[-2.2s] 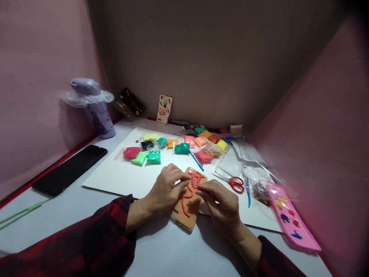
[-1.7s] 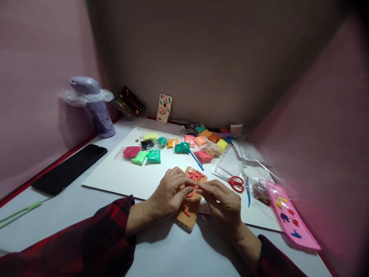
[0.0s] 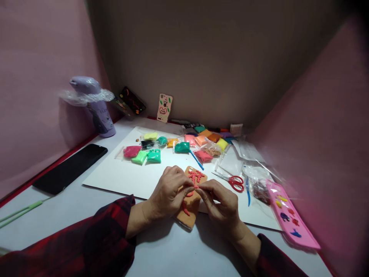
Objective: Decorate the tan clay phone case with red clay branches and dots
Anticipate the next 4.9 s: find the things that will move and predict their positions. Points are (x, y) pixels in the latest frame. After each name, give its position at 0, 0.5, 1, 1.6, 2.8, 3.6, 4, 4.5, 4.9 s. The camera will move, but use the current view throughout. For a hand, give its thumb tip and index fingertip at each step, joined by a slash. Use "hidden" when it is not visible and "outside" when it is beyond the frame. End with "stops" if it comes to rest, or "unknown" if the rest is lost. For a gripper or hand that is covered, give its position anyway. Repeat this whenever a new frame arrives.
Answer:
small red clay piece: (196, 188) (196, 187) (196, 187) (196, 186) (197, 186) (202, 179) (198, 182) stops
right hand: (199, 190)/(197, 190) (200, 190)/(197, 189) (201, 189)/(197, 188) (200, 190)/(198, 186) (201, 191)/(197, 187) (207, 188)/(203, 182) (203, 188)/(199, 185) (202, 190)/(198, 189) (202, 190)/(198, 189)

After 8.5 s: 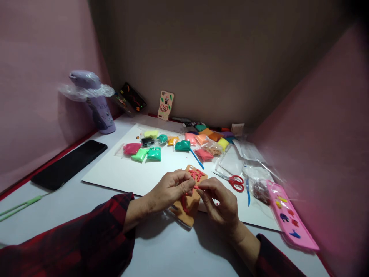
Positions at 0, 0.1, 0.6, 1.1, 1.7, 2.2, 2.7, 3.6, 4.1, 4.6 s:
left hand: (198, 183)/(194, 191) (199, 185)/(193, 192) (199, 184)/(192, 193) (198, 185)/(193, 191) (185, 173)/(185, 176) (187, 172)/(185, 176) (187, 170)/(186, 175) (188, 172)/(186, 175) (182, 170)/(188, 168) (182, 170)/(189, 171)
right hand: (201, 192)/(198, 190) (201, 192)/(198, 190) (200, 192)/(197, 190) (200, 191)/(197, 189) (198, 189)/(200, 195) (191, 194)/(204, 205) stops

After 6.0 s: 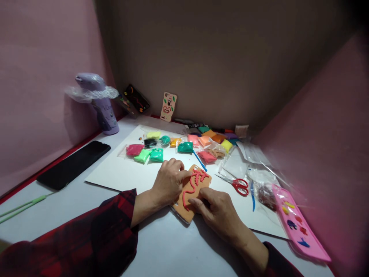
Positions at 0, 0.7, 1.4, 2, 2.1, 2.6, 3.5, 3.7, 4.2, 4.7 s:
left hand: (185, 175)/(192, 176) (190, 171)/(190, 173) (189, 168)/(192, 172) (200, 181)/(197, 193) (201, 182)/(196, 194) (199, 183)/(194, 194) (201, 184)/(194, 197) stops
right hand: (193, 198)/(204, 208) (192, 198)/(204, 208) (197, 193)/(206, 204) (205, 190)/(203, 190) (205, 191)/(202, 190) (202, 193)/(200, 189) stops

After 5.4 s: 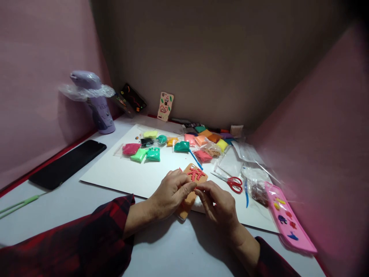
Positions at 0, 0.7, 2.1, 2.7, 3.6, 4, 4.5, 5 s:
left hand: (195, 182)/(188, 197) (195, 182)/(188, 197) (180, 165)/(178, 172) (179, 172)/(178, 174) (199, 185)/(191, 192) (199, 185)/(192, 191) (199, 186)/(192, 194) (198, 185)/(192, 197)

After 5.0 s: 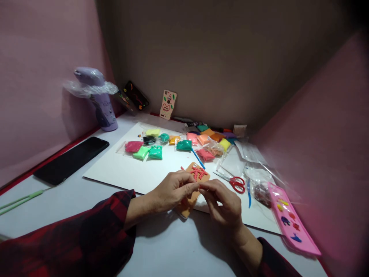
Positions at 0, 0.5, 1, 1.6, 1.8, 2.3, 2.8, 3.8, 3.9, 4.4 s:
left hand: (201, 184)/(194, 196) (202, 184)/(194, 194) (200, 180)/(190, 196) (199, 184)/(193, 194) (199, 183)/(192, 195) (193, 178)/(191, 186) (186, 169)/(187, 172) (188, 168)/(187, 170) stops
right hand: (203, 190)/(199, 188) (203, 190)/(199, 188) (202, 190)/(199, 189) (202, 190)/(199, 189) (200, 191)/(198, 188) (201, 190)/(200, 186) (198, 190)/(200, 197) (195, 190)/(201, 201) stops

